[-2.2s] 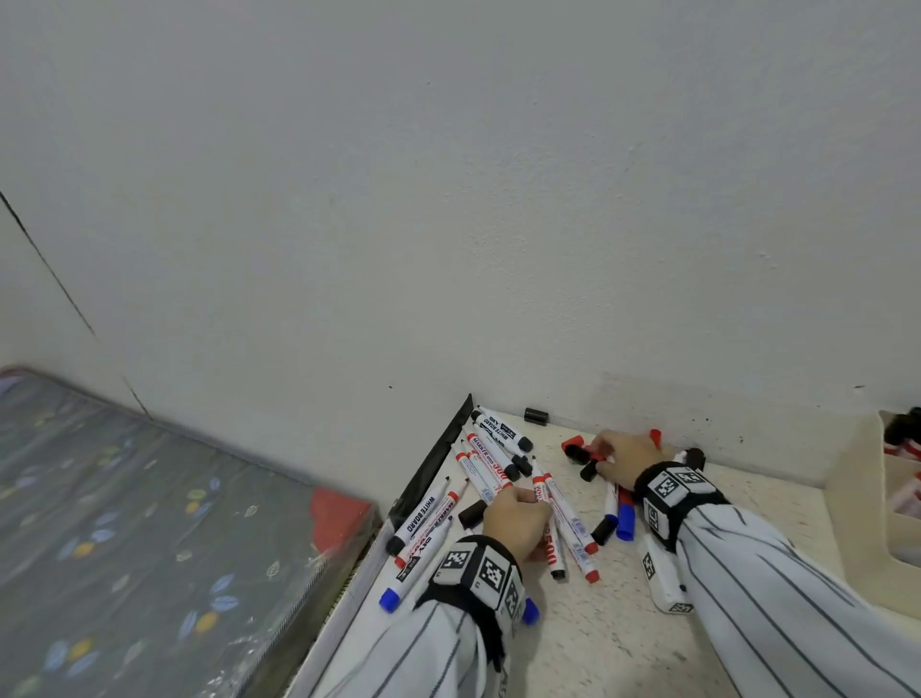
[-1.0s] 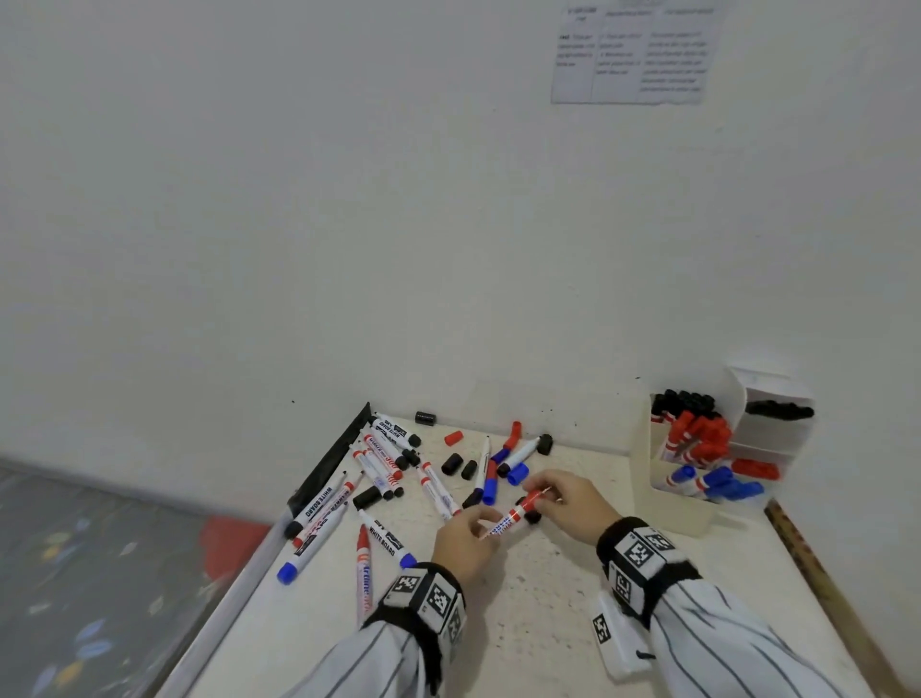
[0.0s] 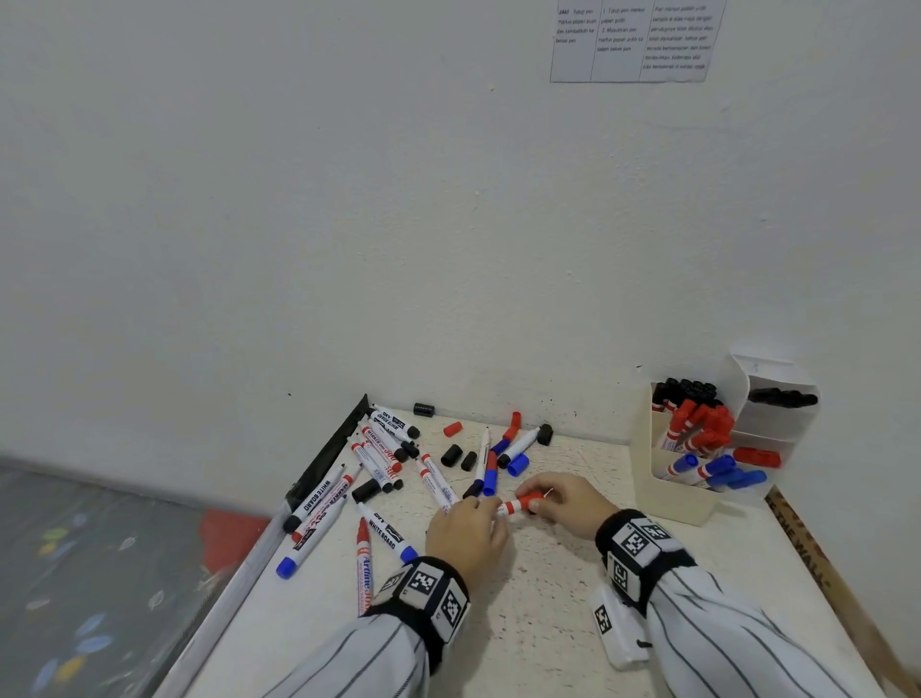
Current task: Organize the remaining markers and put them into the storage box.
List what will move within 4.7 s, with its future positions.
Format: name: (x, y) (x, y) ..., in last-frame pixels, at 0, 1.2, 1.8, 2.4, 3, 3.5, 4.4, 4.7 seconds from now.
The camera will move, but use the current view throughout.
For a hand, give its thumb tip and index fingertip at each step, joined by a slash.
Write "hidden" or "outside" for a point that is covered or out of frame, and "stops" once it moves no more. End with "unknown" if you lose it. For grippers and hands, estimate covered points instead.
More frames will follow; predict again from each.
red-labelled marker with black end: (508, 508) (433, 488) (470, 489) (516, 499) (537, 478) (674, 380) hidden hidden
red marker cap: (531, 498) hidden hidden hidden (546, 485) stops
slim black marker cap: (469, 461) (468, 469) (489, 454) (514, 460) (543, 467) (700, 344) hidden hidden
white marker with red label: (439, 479) (439, 479) (439, 479) (439, 479) (439, 479) (439, 479) (440, 455) (444, 450)
left hand: (502, 502)/(499, 490) (434, 486)/(435, 492) (471, 494)/(470, 480) (524, 497)/(520, 501) (530, 467)/(540, 498) (440, 484)/(427, 485) (453, 468)/(446, 480) (455, 468)/(456, 480)
right hand: (530, 503)/(516, 496) (461, 475)/(459, 461) (496, 448)/(482, 439) (526, 460)/(543, 495) (540, 445)/(554, 469) (693, 338)/(688, 339) (668, 387)/(663, 391) (657, 398)/(652, 383)

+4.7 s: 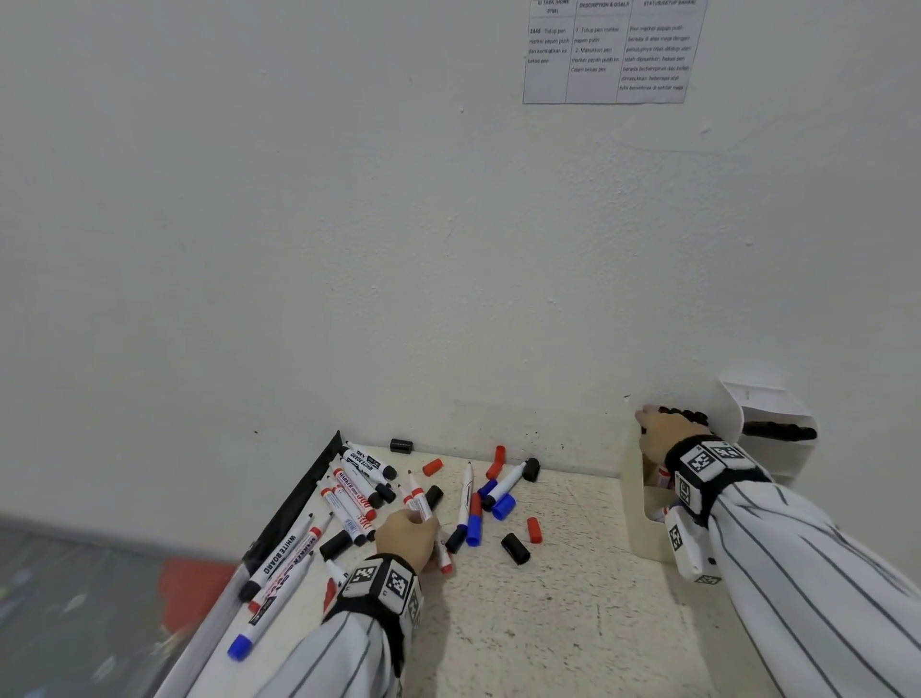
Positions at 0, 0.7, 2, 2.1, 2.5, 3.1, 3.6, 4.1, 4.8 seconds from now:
red marker cap: (534, 530) (533, 527) hidden hidden hidden (670, 405) (668, 432) hidden hidden
white marker with red label: (420, 501) (409, 518) (506, 536) (508, 536) (538, 530) (635, 450) (661, 461) hidden hidden
black whiteboard marker: (507, 484) (507, 484) (507, 484) (507, 484) (507, 484) (507, 484) (507, 484) (508, 495) (474, 459)
left hand: (434, 516)/(436, 529) (417, 528)/(413, 527) (517, 537)/(509, 520) (517, 535)/(513, 519) (526, 524)/(544, 550) (533, 519)/(524, 503) (514, 501)/(503, 484) (504, 490)/(499, 474) (473, 480)/(481, 491)
right hand: (648, 431)/(641, 414) (536, 534)/(520, 509) (522, 480)/(545, 516) (529, 479)/(547, 515) (542, 478)/(554, 514) (661, 401)/(653, 400) (663, 430)/(657, 429) (664, 433)/(657, 427) (562, 468)/(549, 461)

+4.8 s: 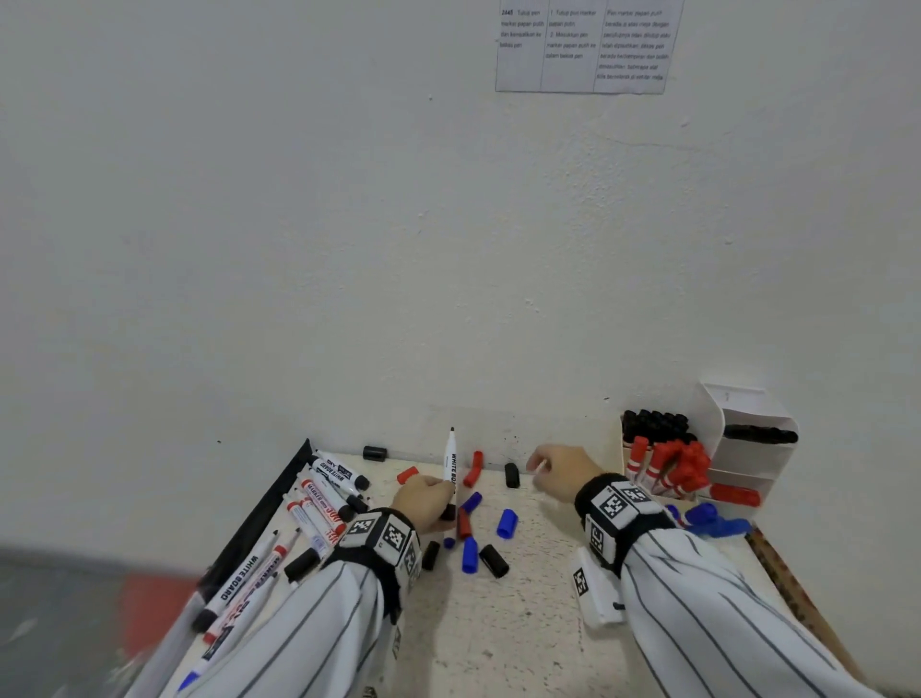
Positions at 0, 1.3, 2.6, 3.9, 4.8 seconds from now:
black whiteboard marker: (450, 466) (446, 496) (508, 550) (491, 574) (517, 579)
wide black marker cap: (512, 475) (535, 496) (547, 541) (547, 566) (557, 579)
left hand: (448, 491)/(457, 501) (440, 513)/(438, 510) (482, 564)/(496, 548) (491, 591)/(489, 571) (516, 585)/(514, 576)
right hand: (541, 475)/(528, 468) (539, 502)/(527, 468) (543, 509)/(550, 540) (555, 568)/(544, 549) (557, 553)/(554, 564)

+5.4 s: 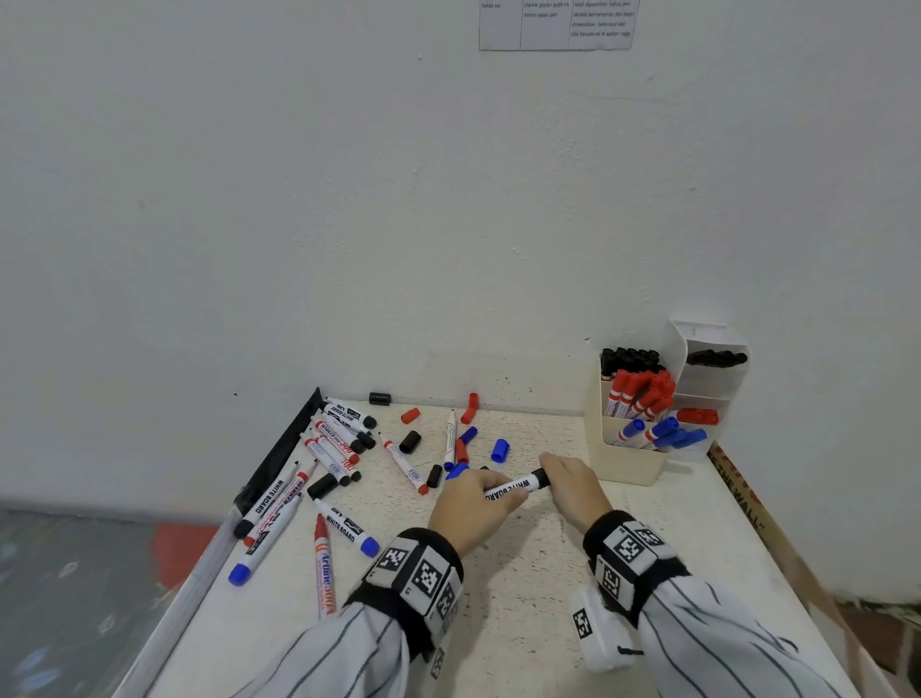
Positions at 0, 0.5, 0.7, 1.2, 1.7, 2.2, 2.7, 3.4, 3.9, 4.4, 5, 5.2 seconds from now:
black whiteboard marker: (511, 489) (520, 478) (521, 478) (525, 474) (536, 460) (528, 473) (581, 386) (755, 356) hidden hidden hidden hidden
wide black marker cap: (543, 476) (549, 471) (551, 470) (554, 468) (559, 457) (556, 464) (625, 367) (786, 354) (744, 355) (742, 359) hidden hidden
slim blue-tipped marker: (450, 439) (450, 439) (450, 439) (450, 439) (450, 439) (450, 439) (450, 439) (460, 415) (455, 404) (449, 412) (412, 444) (412, 450)
left hand: (526, 482)/(523, 492) (532, 467)/(519, 447) (536, 468)/(529, 479) (541, 461)/(529, 479) (548, 468)/(539, 463) (547, 464)/(535, 455) (505, 411)/(511, 437) (455, 423)/(446, 429) (448, 422)/(443, 428) (445, 414)/(453, 422) (413, 439)/(418, 447) (415, 447)/(417, 451)
right hand: (542, 453)/(547, 481) (552, 451)/(555, 474) (556, 448)/(561, 470) (561, 444)/(565, 470) (566, 436)/(569, 459) (560, 436)/(566, 464) (616, 362)/(616, 360) (782, 353)/(784, 338) (753, 360)/(744, 344) (752, 372)/(745, 348) (502, 410)/(483, 409) (489, 432)/(466, 423)

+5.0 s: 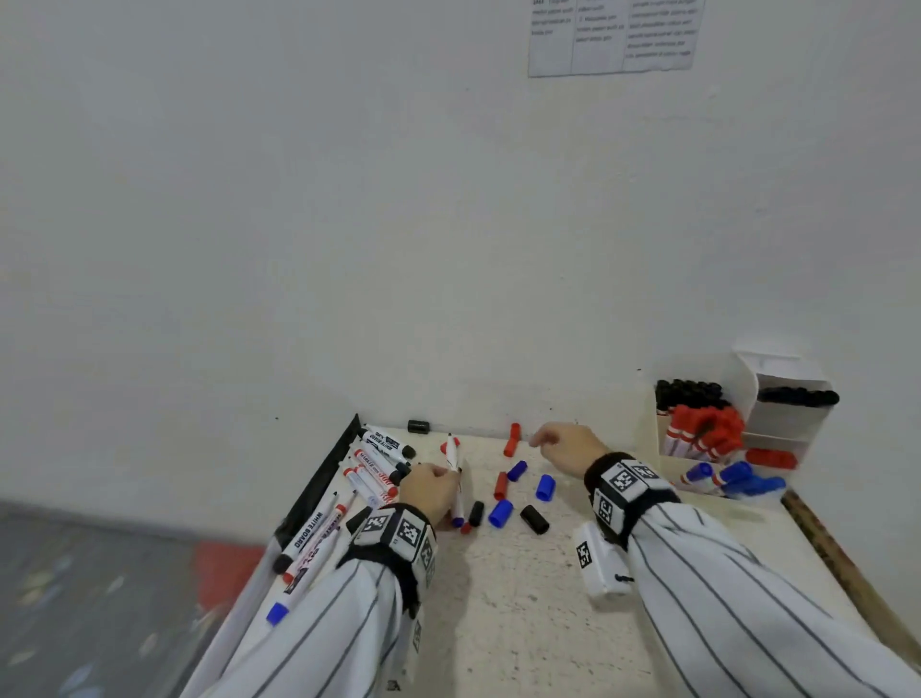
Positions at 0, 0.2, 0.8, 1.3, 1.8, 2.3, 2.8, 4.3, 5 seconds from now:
slim blue-tipped marker: (455, 482) (454, 487) (459, 485) (491, 489) (518, 506) (516, 513) (527, 520) (687, 479) hidden
slim blue marker cap: (517, 471) (517, 471) (527, 465) (544, 438) (542, 465) (539, 476) (546, 498) (698, 459) hidden
white marker with red label: hidden hidden hidden hidden hidden hidden hidden (483, 570) (436, 523)
left hand: (455, 475)/(460, 484) (457, 483)/(460, 488) (459, 484)/(457, 481) (489, 503)/(483, 492) (497, 517)/(501, 502) (495, 518)/(500, 503) (522, 509)/(519, 519) (483, 545)/(463, 541) (449, 533)/(427, 511)
right hand: (549, 446)/(529, 444) (534, 469)/(509, 456) (524, 466)/(519, 460) (540, 443)/(542, 426) (545, 469)/(534, 454) (544, 477)/(533, 466) (543, 463)/(551, 503) (684, 448)/(689, 468) (668, 468)/(662, 458)

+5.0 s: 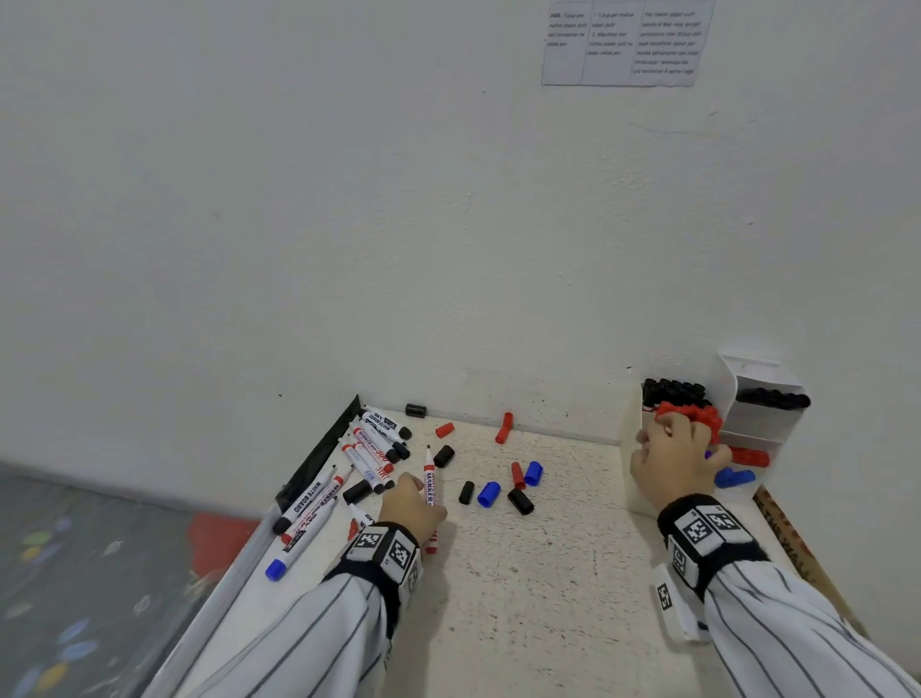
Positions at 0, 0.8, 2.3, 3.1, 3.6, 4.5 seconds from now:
white marker with red label: (429, 494) (339, 475) (437, 456) (509, 508) (513, 514) (522, 511)
red marker cap: (502, 435) (502, 435) (505, 415) (544, 483) (543, 499) (538, 497)
blue whiteboard marker: (361, 517) (382, 537) (449, 482) stops
left hand: (440, 506)/(421, 485) (348, 488)/(331, 478) (440, 468)/(432, 453) (495, 520)/(503, 499) (513, 521)/(511, 510) (511, 512)/(521, 536)
right hand: (648, 457)/(643, 449) (384, 561)/(366, 527) (502, 418)/(503, 415) (540, 490)/(532, 475) (537, 473)/(544, 510) (538, 470)/(540, 501)

